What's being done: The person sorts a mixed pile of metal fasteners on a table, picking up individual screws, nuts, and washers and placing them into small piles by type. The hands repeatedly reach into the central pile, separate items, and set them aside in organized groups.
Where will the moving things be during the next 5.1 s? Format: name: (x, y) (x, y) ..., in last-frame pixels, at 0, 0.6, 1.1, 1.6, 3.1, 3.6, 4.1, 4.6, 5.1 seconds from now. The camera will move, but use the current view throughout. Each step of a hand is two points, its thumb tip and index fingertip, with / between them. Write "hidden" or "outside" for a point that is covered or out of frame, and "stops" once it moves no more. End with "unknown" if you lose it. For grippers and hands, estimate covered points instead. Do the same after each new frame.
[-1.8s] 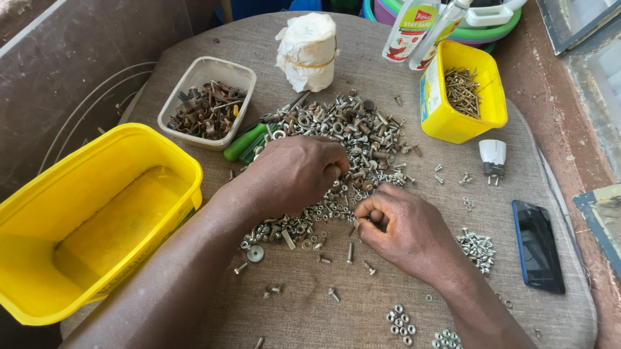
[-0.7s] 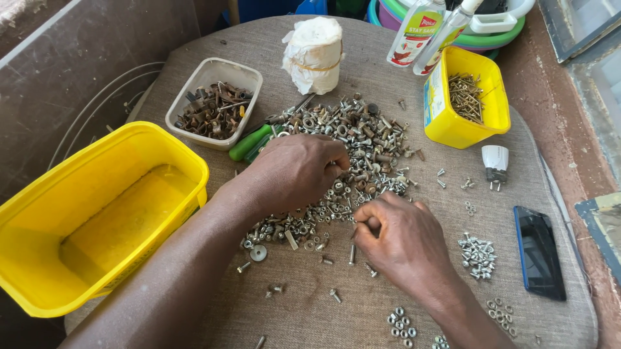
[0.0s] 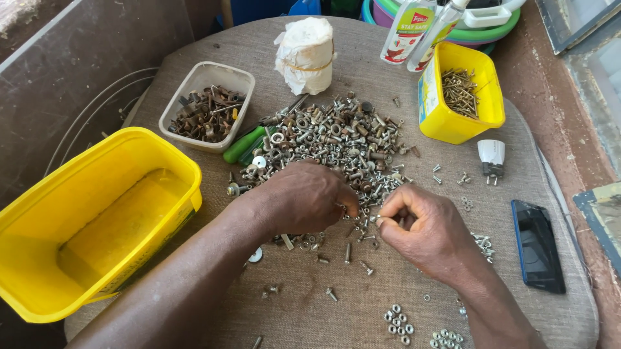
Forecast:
small steel hex nut: hidden hidden hidden hidden (345, 207) (351, 210) (396, 234) (414, 254) (455, 288)
left hand: (344, 204)/(353, 212) (337, 188)/(345, 192) (330, 182)/(337, 187) (329, 200)/(331, 206) (331, 209)/(337, 207) (334, 208)/(338, 207) (385, 235)/(387, 234) (413, 245)/(414, 233) (383, 205)/(389, 191)
right hand: (382, 221)/(382, 220) (368, 222)/(358, 218) (361, 219)/(357, 216) (377, 208)/(376, 201) (437, 260)/(439, 265) (460, 285)/(438, 273) (411, 236)/(396, 238) (417, 261)/(414, 255) (462, 289)/(448, 285)

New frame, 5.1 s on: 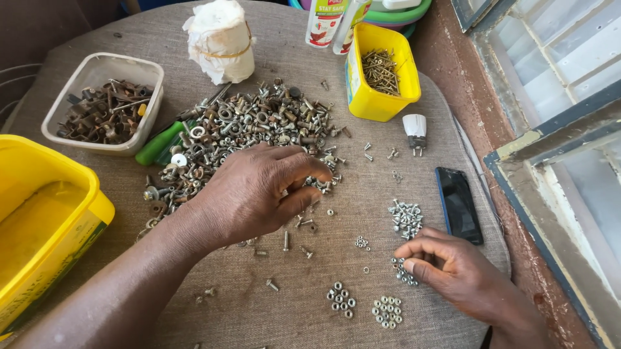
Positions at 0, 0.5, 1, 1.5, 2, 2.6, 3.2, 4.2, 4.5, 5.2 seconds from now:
short silver screw: hidden hidden hidden hidden hidden hidden hidden (313, 193) (313, 194) (397, 191)
left hand: (321, 195)/(325, 180) (299, 155)/(302, 137) (277, 155)/(283, 155) (280, 167)/(286, 165) (274, 156)/(279, 156) (261, 139)/(272, 136) (298, 190)/(302, 191) (306, 160)/(311, 159) (287, 144)/(296, 136) (280, 150)/(291, 147)
right hand: (406, 262)/(395, 260) (411, 257)/(395, 255) (351, 214)/(344, 211) (323, 213)/(319, 208) (316, 215)/(311, 210) (324, 201)/(322, 201) (332, 192)/(325, 192) (324, 190)/(319, 188) (321, 191)/(316, 187) (403, 187)/(400, 192)

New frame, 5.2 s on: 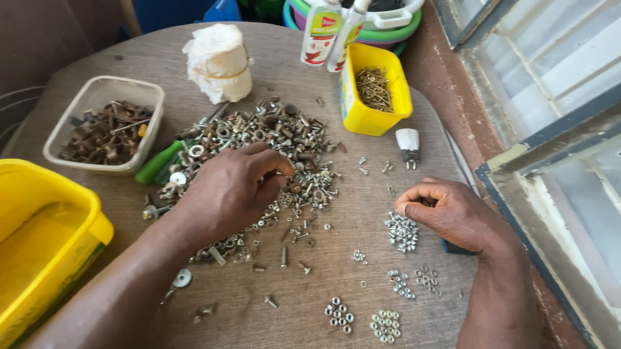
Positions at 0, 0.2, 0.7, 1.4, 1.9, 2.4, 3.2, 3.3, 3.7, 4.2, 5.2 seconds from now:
left hand: (280, 176)/(290, 172) (278, 178)/(290, 173) (284, 183)/(287, 173) (266, 205)/(285, 185) (263, 177)/(276, 179) (266, 169)/(274, 179) (271, 189)/(270, 193) (271, 186)/(273, 189) (290, 213)/(298, 204) (282, 201)/(280, 203) (277, 190)/(284, 199)
right hand: (402, 208)/(399, 212) (405, 218)/(399, 219) (343, 204)/(337, 199) (328, 244)/(329, 239) (330, 233)/(333, 235) (330, 234)/(326, 233) (330, 196)/(324, 184) (323, 200)/(320, 179) (335, 192)/(329, 188) (327, 203)/(316, 198) (331, 187)/(326, 184)

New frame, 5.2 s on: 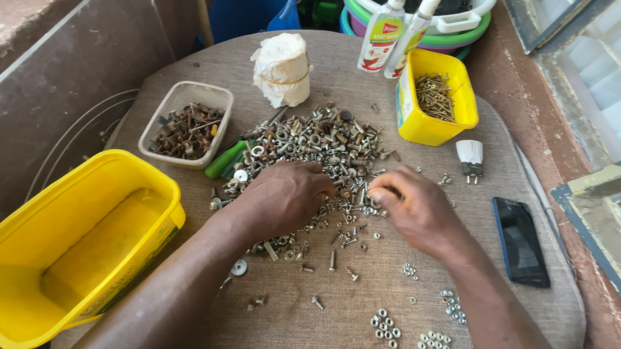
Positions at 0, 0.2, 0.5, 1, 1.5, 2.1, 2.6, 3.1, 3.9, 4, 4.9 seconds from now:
small metal washer: (370, 194) (385, 193) (379, 203) (416, 213) (453, 223) (453, 226) (446, 198) hidden hidden hidden hidden
left hand: (322, 190)/(328, 199) (325, 187)/(330, 196) (327, 183)/(330, 186) (327, 184)/(330, 186) (315, 187)/(322, 186) (312, 189)/(318, 184) (313, 186)/(318, 185) (310, 176)/(316, 176) (312, 179)/(314, 181) stops
right hand: (377, 192)/(372, 189) (390, 193)/(387, 191) (389, 200)/(379, 197) (369, 208)/(370, 211) (466, 221)/(458, 228) (463, 226)/(452, 231) (453, 201)/(446, 202) (402, 204)/(395, 201) (387, 207)/(376, 205) (389, 210)/(380, 209) (395, 211)/(389, 202)

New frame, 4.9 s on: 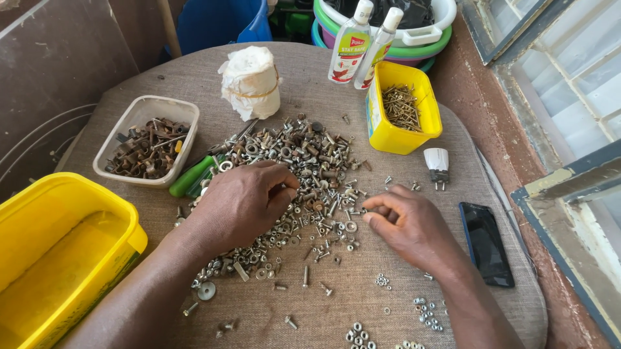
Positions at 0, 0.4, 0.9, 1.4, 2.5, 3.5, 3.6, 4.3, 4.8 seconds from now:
small steel bolt: (362, 211) (381, 202) (405, 191) (415, 188) stops
left hand: (290, 190)/(293, 192) (289, 192)/(292, 194) (288, 189)/(291, 191) (288, 187)/(292, 188) (294, 191)/(299, 196) (297, 200)/(301, 204) stops
right hand: (374, 216)/(368, 208) (359, 221)/(358, 225) (408, 197)/(404, 190) (426, 182)/(410, 172) (341, 207)/(332, 197) (336, 211)/(334, 213) (338, 208)/(334, 211) (332, 212)/(328, 213) (348, 205)/(341, 203)

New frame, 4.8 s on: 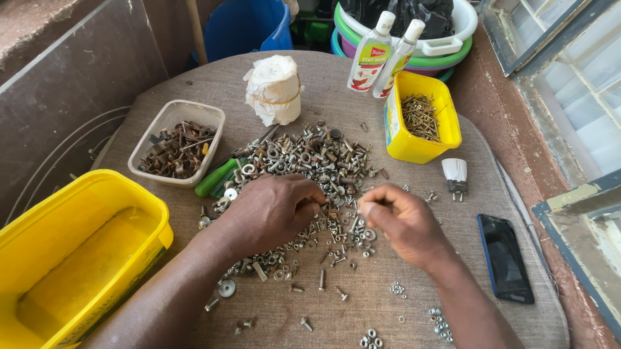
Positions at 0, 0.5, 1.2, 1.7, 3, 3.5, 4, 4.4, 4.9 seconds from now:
small silver screw: (358, 207) (390, 201) (381, 202) (376, 216) (467, 173) (477, 193) (467, 198) (460, 202) hidden
left hand: (316, 202)/(318, 206) (317, 210)/(322, 211) (321, 207)/(325, 206) (321, 211)/(324, 207) (330, 223)/(334, 216) (334, 221)/(335, 213) (336, 219)/(339, 210) stops
right hand: (366, 210)/(359, 208) (397, 207)/(381, 191) (390, 208)/(376, 194) (375, 221)/(362, 211) (465, 180)/(458, 166) (485, 196)/(471, 191) (472, 205)/(455, 202) (469, 210)/(455, 191) (453, 203)/(447, 194)

